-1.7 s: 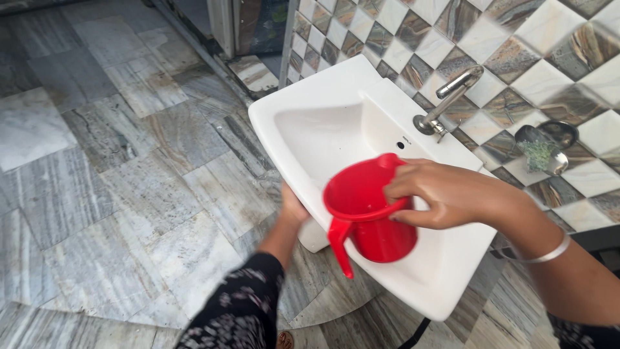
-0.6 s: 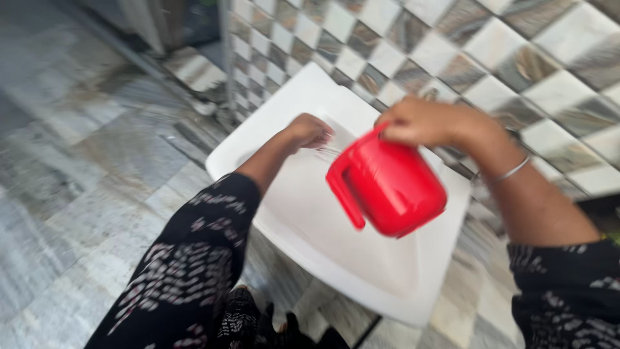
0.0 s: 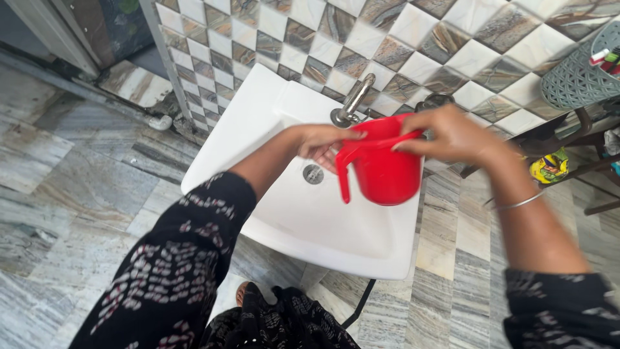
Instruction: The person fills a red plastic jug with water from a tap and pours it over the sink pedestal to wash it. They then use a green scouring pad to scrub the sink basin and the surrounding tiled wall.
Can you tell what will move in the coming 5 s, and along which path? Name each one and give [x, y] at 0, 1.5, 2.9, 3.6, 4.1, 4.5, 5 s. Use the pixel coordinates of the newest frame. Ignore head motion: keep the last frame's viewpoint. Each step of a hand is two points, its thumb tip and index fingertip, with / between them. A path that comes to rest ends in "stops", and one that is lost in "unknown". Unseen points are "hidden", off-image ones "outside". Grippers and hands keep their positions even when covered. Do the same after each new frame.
red plastic jug: [385, 162] [310, 159] [320, 146] stops
green scouring pad: [444, 118] [444, 118] [384, 122] [367, 107] [369, 124] [376, 131] [379, 116]
left hand: [358, 135]/[352, 154] [306, 174]/[290, 162] [301, 143]/[307, 131] [346, 153]/[344, 134] stops
right hand: [404, 149]/[405, 144] [362, 138]/[354, 123] [384, 134]/[382, 127] [360, 127]/[359, 117] [363, 143]/[360, 131] [374, 148]/[368, 135] [371, 135]/[368, 120]

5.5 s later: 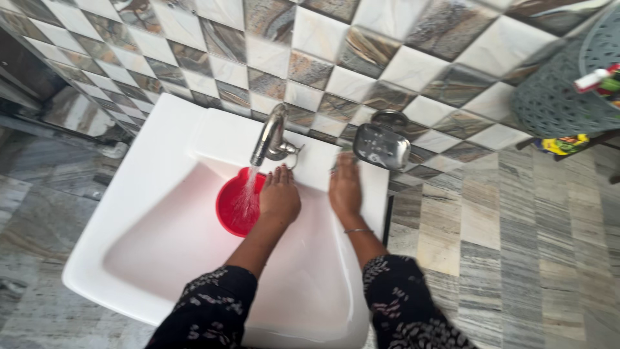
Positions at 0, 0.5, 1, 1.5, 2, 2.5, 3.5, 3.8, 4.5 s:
green scouring pad: [339, 162] [349, 164] [348, 167] [352, 163] [366, 180] [350, 190] [276, 304] [302, 295] [309, 217]
left hand: [290, 189]/[286, 167] [291, 188]/[285, 167] [288, 189]/[286, 166] [292, 190]/[289, 166] [295, 193]/[291, 166] [294, 195]/[289, 168] [192, 286]/[193, 283] [231, 290]/[241, 279] [319, 241]/[307, 220]
right hand: [331, 172]/[336, 154] [327, 177]/[348, 159] [338, 182]/[355, 162] [335, 177]/[356, 158] [348, 192]/[370, 172] [333, 214]/[350, 186] [272, 325]/[265, 303] [287, 311]/[293, 294] [345, 251]/[352, 228]

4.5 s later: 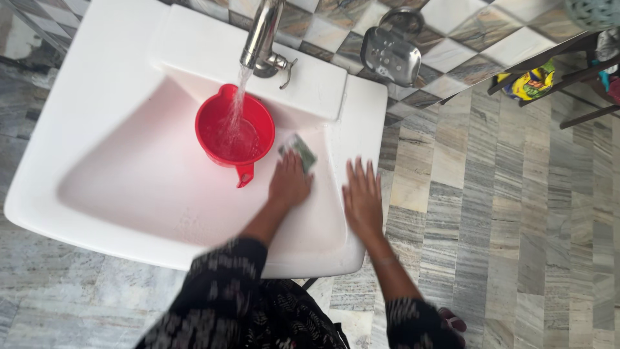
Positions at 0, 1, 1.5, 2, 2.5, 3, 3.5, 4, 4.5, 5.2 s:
green scouring pad: [298, 152] [312, 161] [330, 190] [328, 187] [320, 139] [307, 137] [300, 153] [312, 174] [332, 165] [324, 136]
left hand: [311, 177]/[296, 155] [328, 186]/[310, 162] [344, 221]/[327, 191] [343, 213]/[325, 185] [340, 161]/[323, 146] [327, 149]/[308, 137] [321, 182]/[302, 153] [320, 207]/[309, 178] [342, 186]/[325, 161] [337, 152]/[320, 133]

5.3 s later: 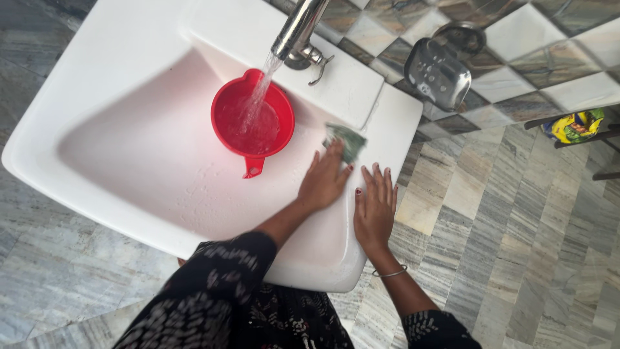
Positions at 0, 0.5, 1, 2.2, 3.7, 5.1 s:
green scouring pad: [344, 142] [320, 136] [333, 138] [347, 142] [332, 128] [315, 133]
left hand: [347, 166]/[335, 142] [336, 148]/[322, 132] [348, 152]/[333, 134] [354, 156]/[343, 139] [330, 155]/[328, 131] [310, 145]/[309, 129]

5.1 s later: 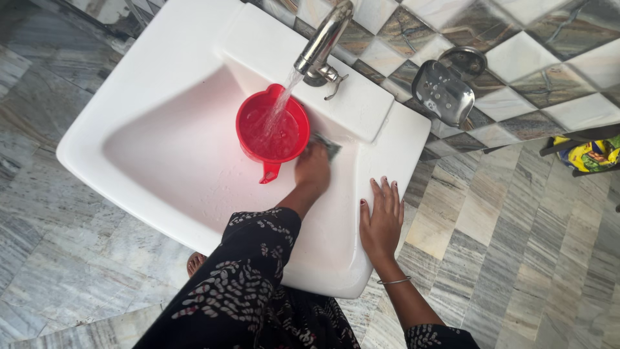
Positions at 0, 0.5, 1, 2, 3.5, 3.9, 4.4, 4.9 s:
green scouring pad: [325, 147] [353, 152] [316, 143] [325, 151] [279, 233] [228, 232] [164, 211] [330, 237]
left hand: [321, 158]/[321, 144] [338, 167]/[345, 148] [330, 153]/[321, 142] [318, 169]/[320, 148] [248, 222]/[256, 215] [166, 183]/[165, 173] [160, 187]/[162, 185] [157, 186]/[161, 181]
right hand: [363, 201]/[373, 181] [363, 201]/[374, 181] [358, 200]/[369, 180] [361, 203]/[371, 183] [282, 241]/[290, 222] [225, 253]/[235, 235] [162, 228]/[178, 206] [324, 249]/[333, 225]

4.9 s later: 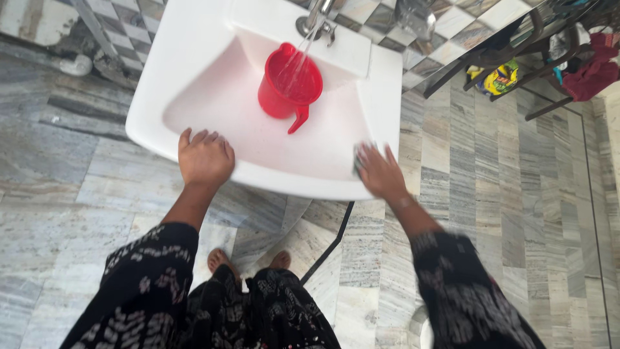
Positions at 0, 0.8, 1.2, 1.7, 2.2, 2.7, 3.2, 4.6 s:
green scouring pad: [360, 161] [311, 178] [281, 176] [302, 181] [323, 185] [172, 154] [255, 141] [200, 124]
left hand: [224, 143]/[221, 142] [222, 142]/[218, 145] [215, 138]/[222, 133] [204, 140]/[216, 124] [157, 117]/[142, 91] [156, 119]/[143, 99] [170, 124]/[142, 97] [174, 113]/[137, 117]
right hand: [360, 169]/[359, 152] [303, 177]/[308, 169] [276, 200]/[283, 169] [218, 184]/[232, 154] [310, 201]/[322, 172] [169, 172]/[176, 135] [250, 152]/[258, 135] [198, 131]/[199, 118]

